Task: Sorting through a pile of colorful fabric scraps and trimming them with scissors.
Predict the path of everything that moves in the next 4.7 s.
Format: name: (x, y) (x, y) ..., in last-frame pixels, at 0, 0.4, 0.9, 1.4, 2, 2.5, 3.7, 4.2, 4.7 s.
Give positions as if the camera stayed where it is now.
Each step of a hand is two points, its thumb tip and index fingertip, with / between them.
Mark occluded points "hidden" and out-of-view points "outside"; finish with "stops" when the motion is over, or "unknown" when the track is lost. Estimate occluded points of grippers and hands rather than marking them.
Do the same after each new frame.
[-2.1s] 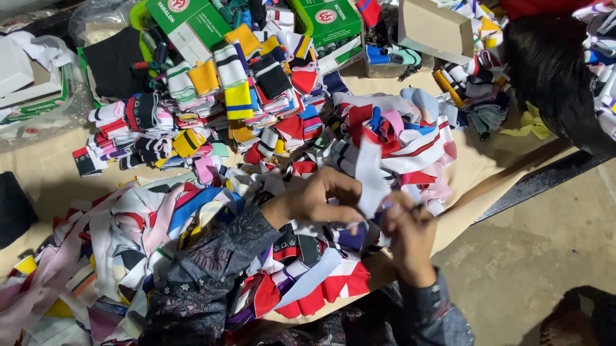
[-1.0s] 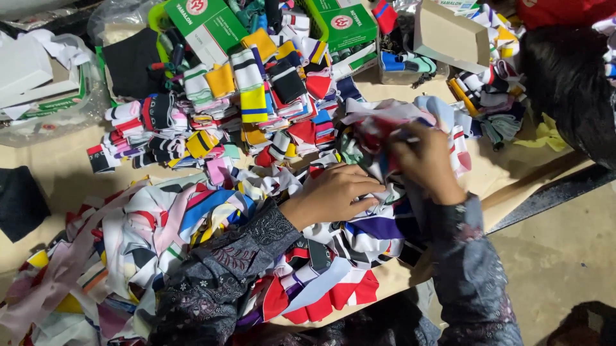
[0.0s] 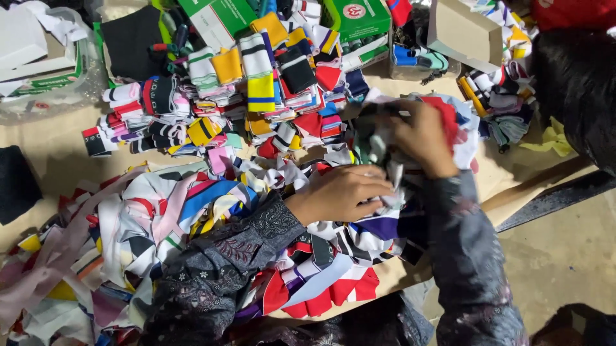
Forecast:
small black thread snips: (402, 114) (509, 103) (442, 121) (390, 135) (452, 152) (457, 164) (456, 181) (420, 139) (385, 157)
black and white striped fabric strip: hidden hidden hidden hidden (405, 138) (385, 165) (403, 165) hidden hidden
tangled bunch of red, white and blue fabric scraps: (428, 130) (441, 133) (435, 128) (430, 129) (445, 136) stops
left hand: (380, 199)/(390, 190) (389, 205)/(392, 188) (389, 215)/(385, 202) (392, 215)/(393, 199) (391, 173)/(385, 129) (374, 164)/(382, 155) (373, 160)/(376, 153) (381, 198)/(384, 184) unknown
right hand: (387, 117)/(386, 109) (471, 98)/(477, 99) (363, 144)/(367, 136) (373, 142)/(375, 131) (415, 151)/(417, 151) (408, 168)/(414, 155) (437, 163)/(429, 170) (398, 137)/(397, 133) (370, 149)/(373, 145)

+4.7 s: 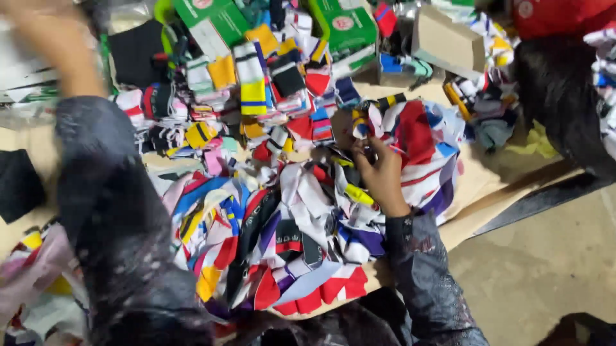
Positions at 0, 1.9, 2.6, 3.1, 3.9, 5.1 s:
small black thread snips: (370, 153) (374, 142) (425, 140) (423, 129) (345, 101) (339, 104)
tangled bunch of red, white and blue fabric scraps: (419, 142) (419, 142) (419, 127) (406, 122) (422, 138) (422, 138)
right hand: (355, 145)/(358, 142) (359, 142)/(359, 133) (408, 148)/(414, 130) (394, 138)/(409, 131) (326, 110)/(330, 111) (320, 116)/(331, 114)

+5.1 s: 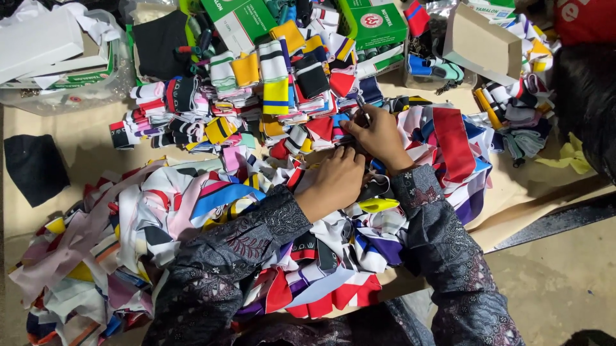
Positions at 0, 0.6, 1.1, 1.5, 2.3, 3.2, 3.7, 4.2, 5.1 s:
small black thread snips: (363, 111) (398, 118) (479, 158) (438, 192) (448, 203) (432, 194) (427, 202) (429, 239) (462, 207)
pink and white fabric strip: hidden hidden hidden (410, 139) (383, 157) (381, 165) (386, 193) (351, 189) (413, 223)
left hand: (363, 173)/(355, 164) (378, 179)/(388, 173) (385, 177)/(387, 177) (392, 117)/(405, 110) (363, 140)/(355, 140) (334, 175)/(342, 175) (354, 219)/(388, 190) (313, 174)/(300, 125) (395, 291)/(381, 269)
right hand: (342, 122)/(354, 120) (388, 130)/(402, 120) (451, 155)/(452, 164) (429, 195)/(429, 188) (431, 206)/(440, 184) (416, 195)/(423, 174) (406, 196)/(412, 164) (398, 239)/(400, 238) (414, 205)/(421, 194)

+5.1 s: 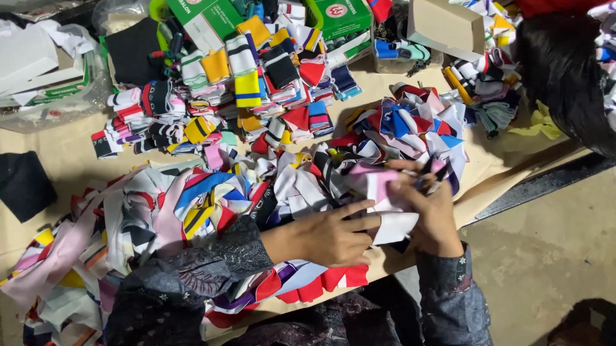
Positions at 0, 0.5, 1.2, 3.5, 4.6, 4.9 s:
small black thread snips: (430, 177) (492, 58) (458, 147) hidden (408, 167) (424, 171)
pink and white fabric strip: (387, 197) (414, 120) (401, 163) (392, 130) (377, 165) (382, 166)
left hand: (375, 264)/(362, 245) (372, 213)/(362, 204) (393, 180)/(403, 151) (290, 160)/(294, 156) (333, 164)/(338, 156) (35, 10)/(41, 16)
right hand: (386, 179)/(393, 169) (428, 65)/(438, 55) (416, 158)/(411, 144) (499, 70)/(500, 73) (379, 162)/(382, 165) (380, 179)/(389, 164)

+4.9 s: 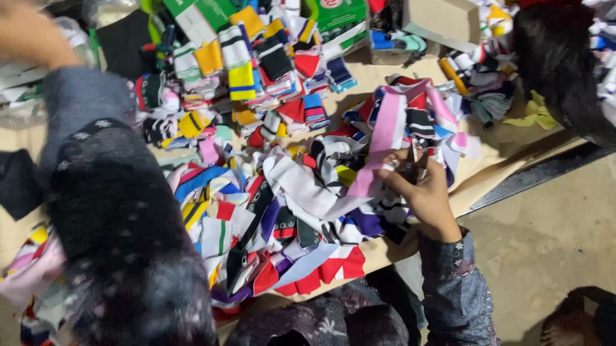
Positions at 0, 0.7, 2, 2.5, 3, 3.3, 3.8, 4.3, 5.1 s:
small black thread snips: (419, 165) (484, 41) (410, 144) (403, 156) (399, 154) (399, 153) (404, 151) (383, 181) (409, 148)
pink and white fabric strip: (377, 161) (401, 92) (356, 140) (385, 117) (375, 113) (374, 115) (378, 120) (357, 129) (359, 104)
left hand: (22, 11)/(28, 17) (368, 153)/(364, 152) (361, 120)/(377, 112) (389, 103)/(404, 92) (379, 125)/(393, 91) (379, 132)/(394, 99) (380, 148)/(400, 89) (357, 89)/(372, 70) (360, 105)/(375, 92)
right hand: (376, 175)/(384, 160) (435, 56)/(442, 52) (426, 128)/(393, 125) (420, 139)/(397, 131) (410, 146)/(392, 137) (411, 143)/(391, 134) (393, 152)/(387, 155) (362, 188)/(374, 190) (383, 143)/(386, 137)

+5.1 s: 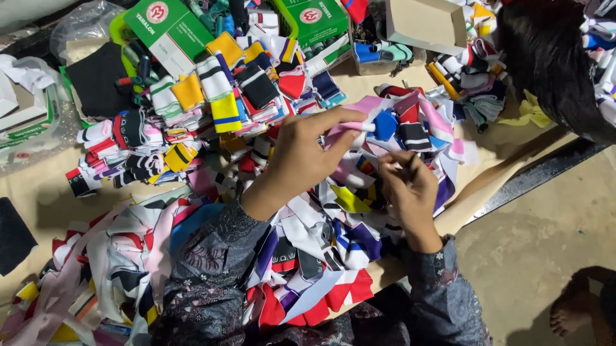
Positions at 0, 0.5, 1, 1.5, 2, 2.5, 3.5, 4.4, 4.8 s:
small black thread snips: (408, 169) (391, 157) (413, 157) (404, 202) (396, 246) (436, 218) (437, 206) (572, 168) outside
pink and white fabric strip: (352, 135) (352, 120) (377, 150) (373, 198) (340, 163) (328, 171) (388, 203) (484, 173) (546, 129)
left hand: (354, 136)/(369, 121) (358, 82)/(359, 75) (390, 153)/(385, 149) (366, 194)/(361, 178) (344, 128)/(353, 111) (328, 226)/(345, 217) (401, 218)/(403, 210) (431, 192)/(439, 171) (411, 171)/(401, 174)
right hand: (380, 166)/(383, 158) (355, 159)/(362, 158) (373, 157)/(386, 148) (313, 266)/(310, 258) (367, 248)/(355, 224) (404, 217)/(402, 210) (405, 210)/(401, 191) (531, 182)/(523, 173) outside

